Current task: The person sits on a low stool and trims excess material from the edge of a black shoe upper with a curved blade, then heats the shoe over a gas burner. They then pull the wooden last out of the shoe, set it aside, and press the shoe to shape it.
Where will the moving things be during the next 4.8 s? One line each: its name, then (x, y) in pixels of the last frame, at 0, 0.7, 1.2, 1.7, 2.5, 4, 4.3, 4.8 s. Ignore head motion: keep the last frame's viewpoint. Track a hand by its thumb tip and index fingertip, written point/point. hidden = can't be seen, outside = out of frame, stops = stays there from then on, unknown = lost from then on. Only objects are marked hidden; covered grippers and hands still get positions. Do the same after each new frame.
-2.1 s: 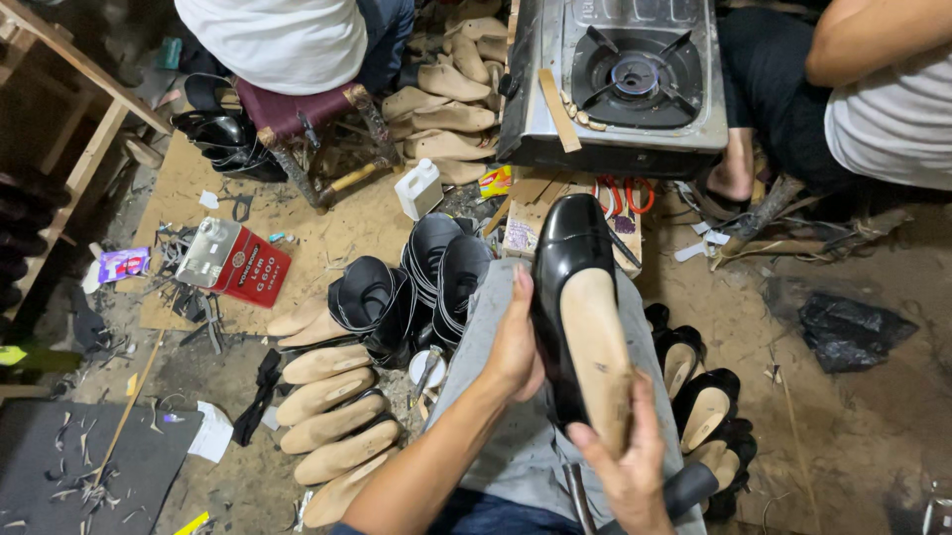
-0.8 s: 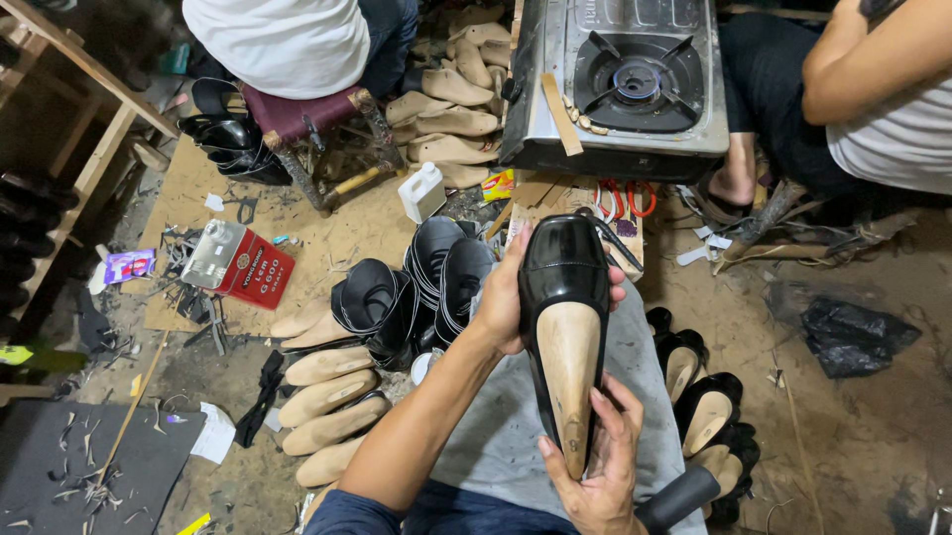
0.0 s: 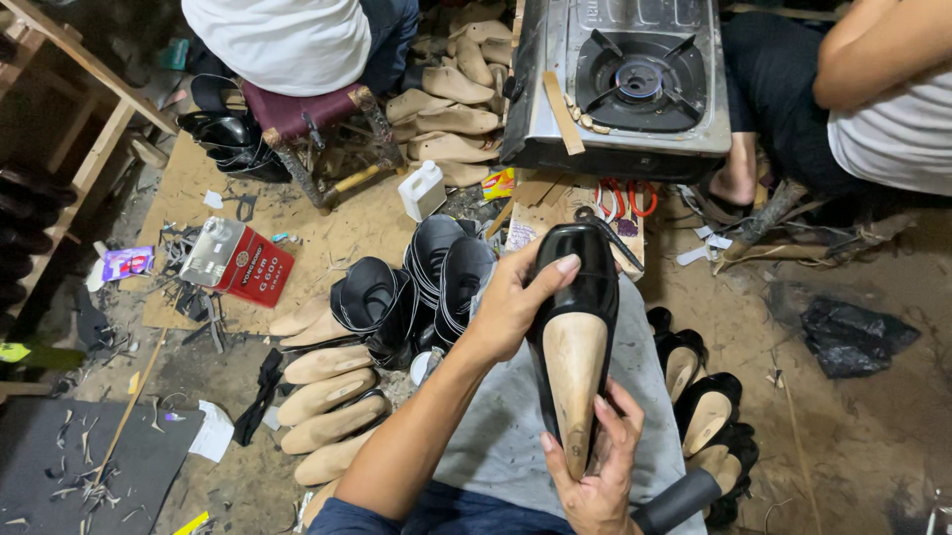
black shoe on wooden last: (573, 345) (571, 348) (573, 345) (577, 340) (565, 343) (611, 365) (609, 346) (577, 323)
left hand: (574, 261)/(585, 247) (565, 268)/(580, 245) (547, 269)/(557, 204) (537, 268)/(551, 202) (535, 251)/(601, 251) (611, 315)/(616, 299) (561, 277)/(596, 268) (622, 346)/(623, 299)
right hand: (547, 438)/(601, 399) (545, 439)/(600, 401) (553, 441)/(610, 399) (559, 440)/(618, 390) (544, 433)/(594, 393) (625, 400)/(582, 395) (625, 395)/(588, 378) (724, 321)/(719, 308)

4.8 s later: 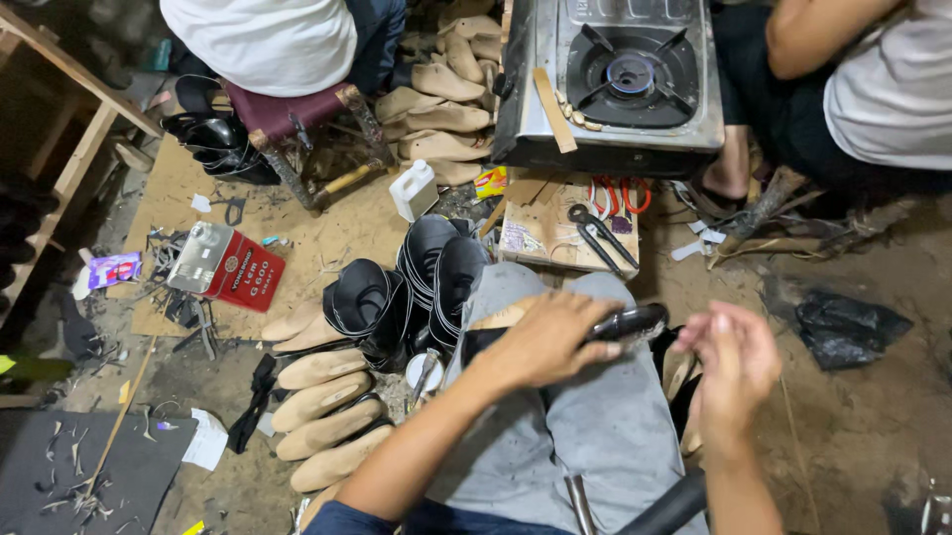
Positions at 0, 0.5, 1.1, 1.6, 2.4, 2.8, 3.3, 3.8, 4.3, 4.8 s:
black shoe on wooden last: (573, 324) (541, 339) (541, 339) (541, 339) (541, 339) (541, 339) (541, 339) (541, 339) (551, 324) (552, 325)
flat tan strip: (555, 108) (555, 108) (544, 103) (552, 99) (565, 99) (611, 84) (578, 136) (634, 37) (645, 33) (653, 41)
left hand: (618, 346)/(618, 299) (519, 248)/(530, 241) (558, 141)/(569, 155) (557, 144)/(564, 145) (558, 152)/(559, 140) (555, 133)/(550, 118) (529, 184)/(536, 171) (471, 284)/(473, 261) (487, 321)/(474, 300) (488, 319)/(478, 300)
right hand: (720, 319)/(715, 306) (573, 152)/(577, 135) (555, 157)/(563, 140) (560, 155)/(564, 145) (572, 130)/(567, 135) (612, 109)/(605, 110) (643, 103)/(642, 97) (695, 65)/(692, 65) (660, 66)/(660, 61) (669, 74)/(670, 70)

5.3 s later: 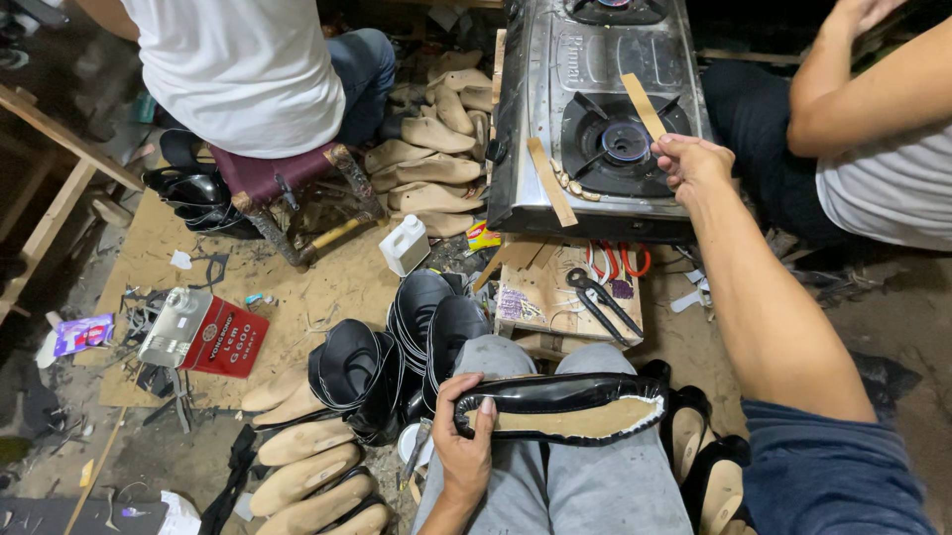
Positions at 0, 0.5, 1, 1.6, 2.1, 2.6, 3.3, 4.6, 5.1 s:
black shoe on wooden last: (558, 410) (558, 409) (560, 410) (558, 411) (559, 412) (560, 411) (564, 376) (566, 377) (587, 372)
flat tan strip: (646, 110) (649, 113) (646, 114) (649, 118) (638, 125) (646, 121) (583, 250) (578, 381) (596, 377)
left hand: (490, 402)/(478, 381) (489, 403)/(477, 381) (489, 403)/(477, 381) (488, 404)/(476, 382) (488, 404)/(477, 383) (488, 404)/(477, 383) (487, 356)/(481, 334) (506, 363)/(492, 343) (532, 360)/(508, 339)
right hand: (661, 139)/(663, 136) (665, 141)/(665, 136) (662, 142)/(663, 137) (677, 140)/(681, 138) (659, 154)/(657, 156) (660, 143)/(660, 141) (658, 282)/(657, 278) (659, 395)/(668, 369) outside

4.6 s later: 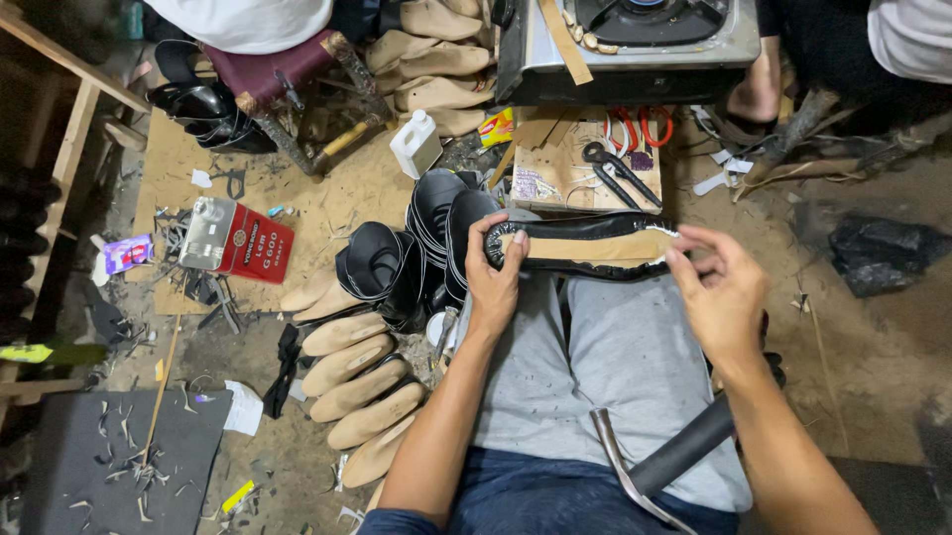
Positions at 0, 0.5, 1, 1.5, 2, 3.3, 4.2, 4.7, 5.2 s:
black shoe on wooden last: (580, 247) (601, 240) (597, 239) (600, 238) (600, 236) (600, 236) (603, 237) (604, 236) (591, 239)
curved-head hammer with black handle: (669, 459) (639, 423) (631, 267) (682, 282) (705, 316) (758, 272) (615, 292) (629, 269) (753, 297)
flat tan strip: (592, 248) (610, 243) (593, 242) (604, 243) (603, 238) (607, 239) (614, 239) (632, 237) (597, 243)
left hand: (521, 236)/(506, 219) (546, 231)/(522, 213) (550, 230)/(525, 211) (548, 226)/(527, 208) (547, 223)/(526, 205) (547, 220)/(527, 201) (501, 217)/(527, 207) (510, 210)/(528, 198) (533, 225)/(520, 206)
right hand: (673, 255)/(684, 230) (658, 444)/(649, 406) (613, 298)/(626, 290) (642, 306)/(655, 286) (650, 309)/(656, 309) (679, 297)/(679, 310) (580, 279)/(585, 278) (599, 289)/(617, 271) (689, 310)/(704, 319)

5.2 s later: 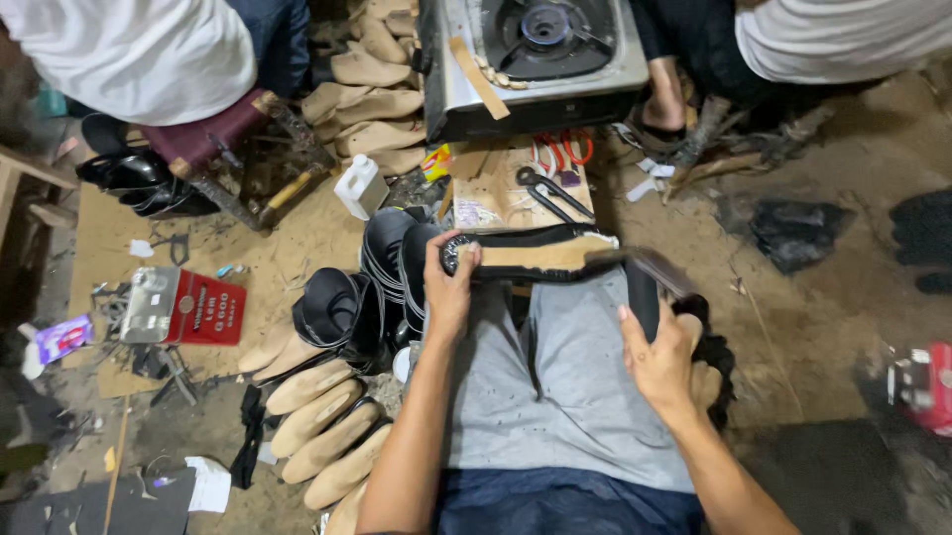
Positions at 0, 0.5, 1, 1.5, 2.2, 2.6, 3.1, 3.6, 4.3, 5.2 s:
black shoe on wooden last: (530, 254) (528, 253) (524, 256) (537, 266) (579, 345) (538, 305) (538, 316) (551, 320) (534, 314) (517, 395)
curved-head hammer with black handle: (643, 290) (698, 288) (649, 369) (656, 453) (656, 453) (656, 453) (656, 453) (656, 453) (656, 453) (577, 395)
left hand: (474, 249)/(460, 233) (470, 247)/(457, 232) (447, 248)/(449, 244) (425, 237)/(474, 232) (548, 327)/(569, 310) (497, 294)/(522, 279) (472, 223)/(557, 223) (479, 231)/(537, 232) (472, 240)/(510, 209) (469, 299)/(507, 295)
right hand: (624, 307)/(641, 313) (651, 300)/(657, 305) (651, 376)/(642, 381) (680, 337)/(664, 350) (614, 332)/(593, 319) (530, 393)/(581, 314) (536, 407)/(582, 326) (587, 385)/(547, 338) (551, 409)/(569, 335) (594, 395)/(604, 372)

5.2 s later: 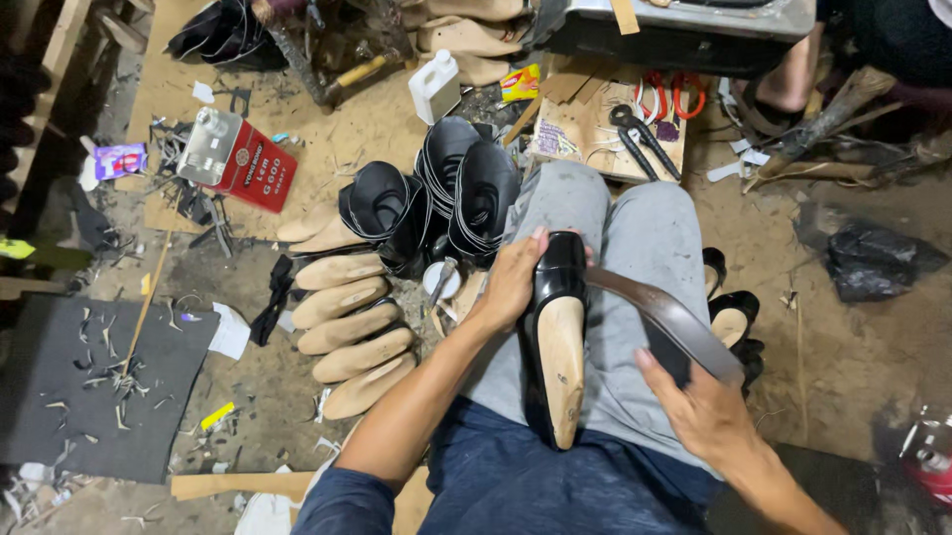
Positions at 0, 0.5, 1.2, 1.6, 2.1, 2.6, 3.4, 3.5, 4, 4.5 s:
curved-head hammer with black handle: (669, 339) (633, 328) (614, 327) (618, 318) (628, 315) (628, 321) (626, 321) (639, 323) (665, 328) (680, 394)
left hand: (538, 229)/(574, 237) (540, 231)/(574, 248) (538, 230)/(574, 253) (530, 240)/(565, 257) (525, 236)/(563, 248) (518, 235)/(560, 247) (538, 240)/(546, 261) (538, 238)/(542, 263) (535, 237)/(551, 263) (556, 276)/(558, 247)
right hand: (641, 357)/(657, 339) (604, 332)/(615, 306) (590, 335)/(602, 309) (599, 336)/(624, 330) (600, 333)/(605, 329) (605, 339)/(610, 323) (601, 339)/(619, 311) (607, 339)/(617, 316) (622, 328)/(643, 299) (662, 380)/(667, 373)

